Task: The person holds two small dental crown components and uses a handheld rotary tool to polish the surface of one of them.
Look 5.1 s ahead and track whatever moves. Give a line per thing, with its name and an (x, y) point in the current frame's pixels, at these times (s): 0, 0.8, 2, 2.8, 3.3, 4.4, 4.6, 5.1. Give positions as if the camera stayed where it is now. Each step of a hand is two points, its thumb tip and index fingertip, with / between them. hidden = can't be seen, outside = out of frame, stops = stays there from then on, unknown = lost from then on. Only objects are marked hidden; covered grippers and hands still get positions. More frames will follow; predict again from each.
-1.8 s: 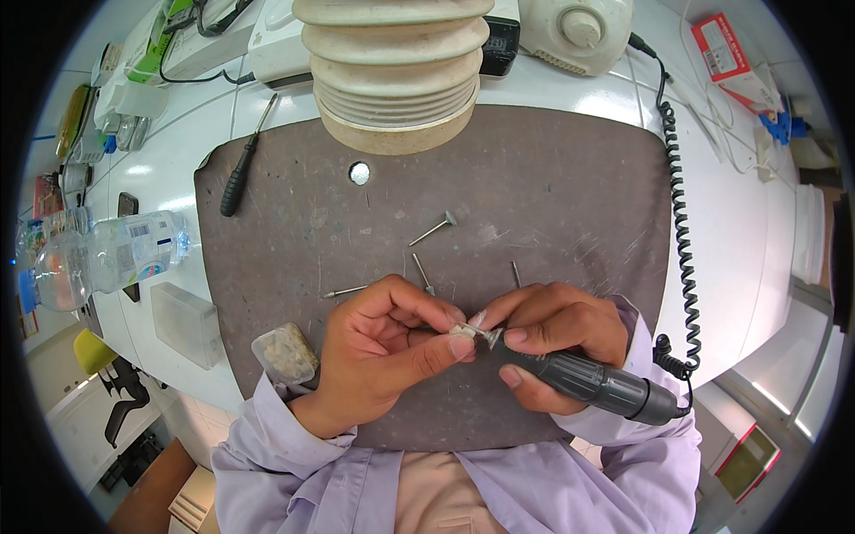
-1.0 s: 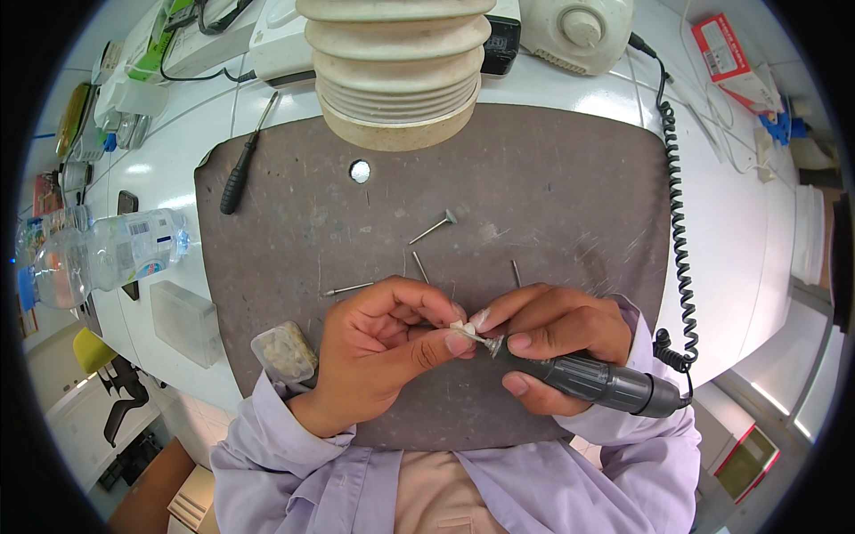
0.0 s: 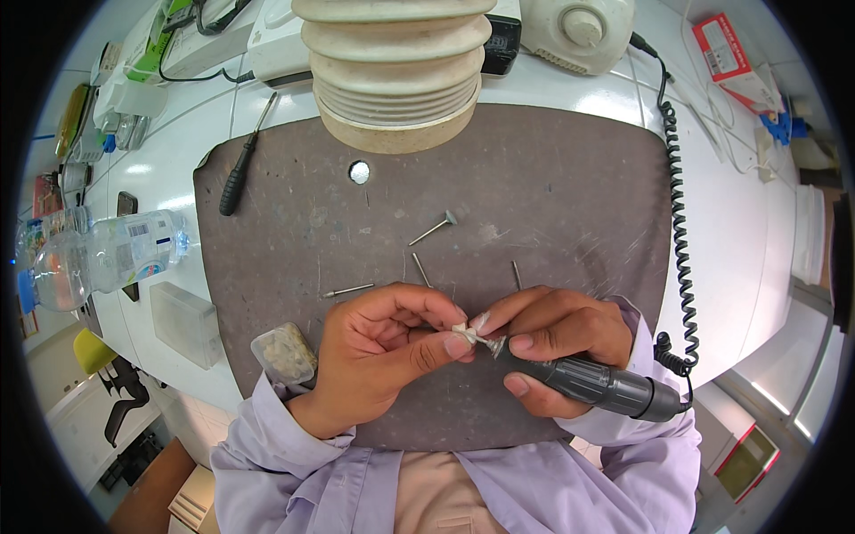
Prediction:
left hand: (453, 346)/(459, 315) (455, 345)/(457, 315) (459, 345)/(450, 322) (459, 343)/(434, 325) (455, 348)/(443, 334) (458, 345)/(436, 332) (456, 343)/(435, 327) (455, 334)/(448, 309)

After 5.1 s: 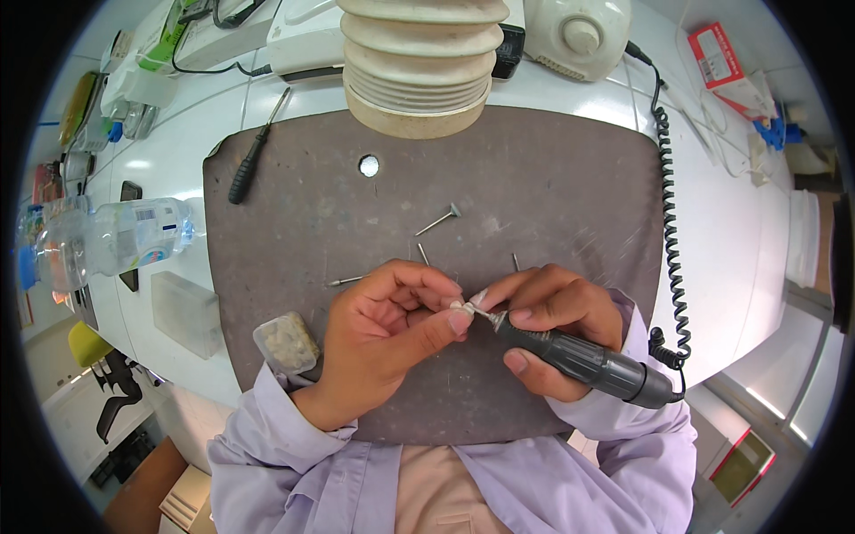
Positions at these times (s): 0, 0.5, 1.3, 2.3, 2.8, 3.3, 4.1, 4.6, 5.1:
left hand: (458, 321)/(451, 297) (459, 324)/(455, 295) (459, 327)/(459, 301) (458, 324)/(449, 305) (457, 326)/(454, 306) (455, 328)/(453, 308) (458, 332)/(441, 318) (457, 331)/(440, 316) (459, 333)/(451, 316)

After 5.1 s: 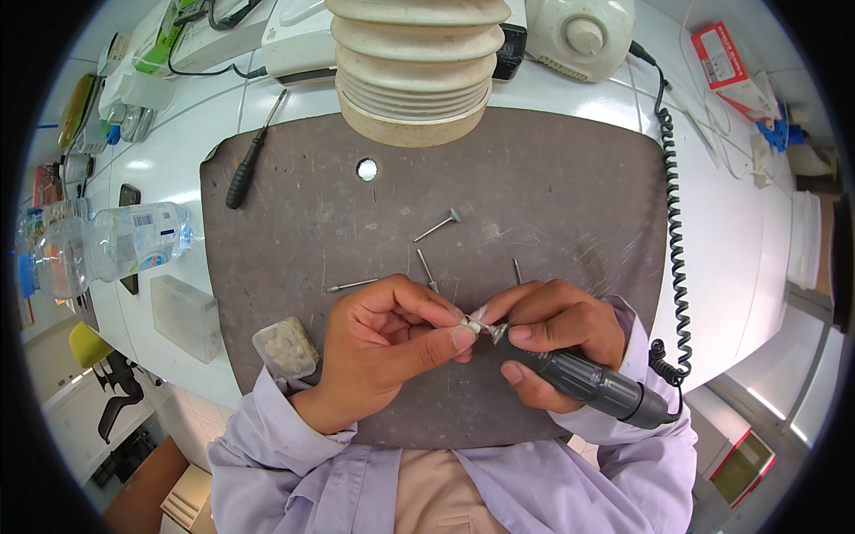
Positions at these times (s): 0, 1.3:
left hand: (459, 340)/(450, 323) (451, 333)/(454, 306)

